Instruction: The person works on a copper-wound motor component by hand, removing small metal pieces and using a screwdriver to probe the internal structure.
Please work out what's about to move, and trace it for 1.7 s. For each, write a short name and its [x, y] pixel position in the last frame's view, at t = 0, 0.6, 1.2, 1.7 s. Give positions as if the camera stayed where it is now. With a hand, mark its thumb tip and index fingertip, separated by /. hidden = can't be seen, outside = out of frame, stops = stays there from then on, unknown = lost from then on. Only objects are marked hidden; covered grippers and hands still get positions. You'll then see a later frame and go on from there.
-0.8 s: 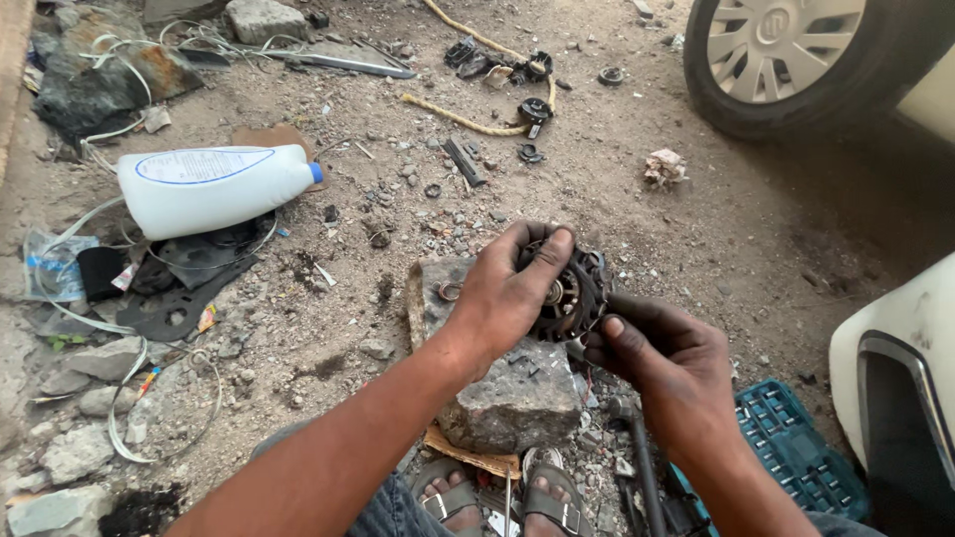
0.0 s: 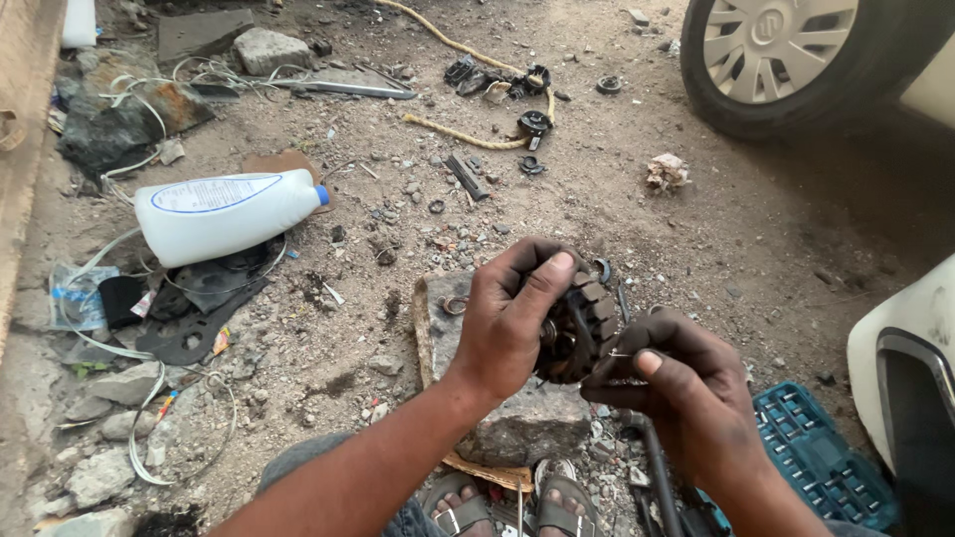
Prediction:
copper-wound motor armature: [576, 325] [582, 320] [586, 354] [562, 377]
left hand: [562, 265]/[573, 283] [578, 267]/[576, 269] [577, 310]/[592, 293] [546, 310]/[581, 340]
right hand: [637, 361]/[621, 350] [630, 347]/[617, 339] [632, 348]/[617, 335] [617, 403]/[620, 389]

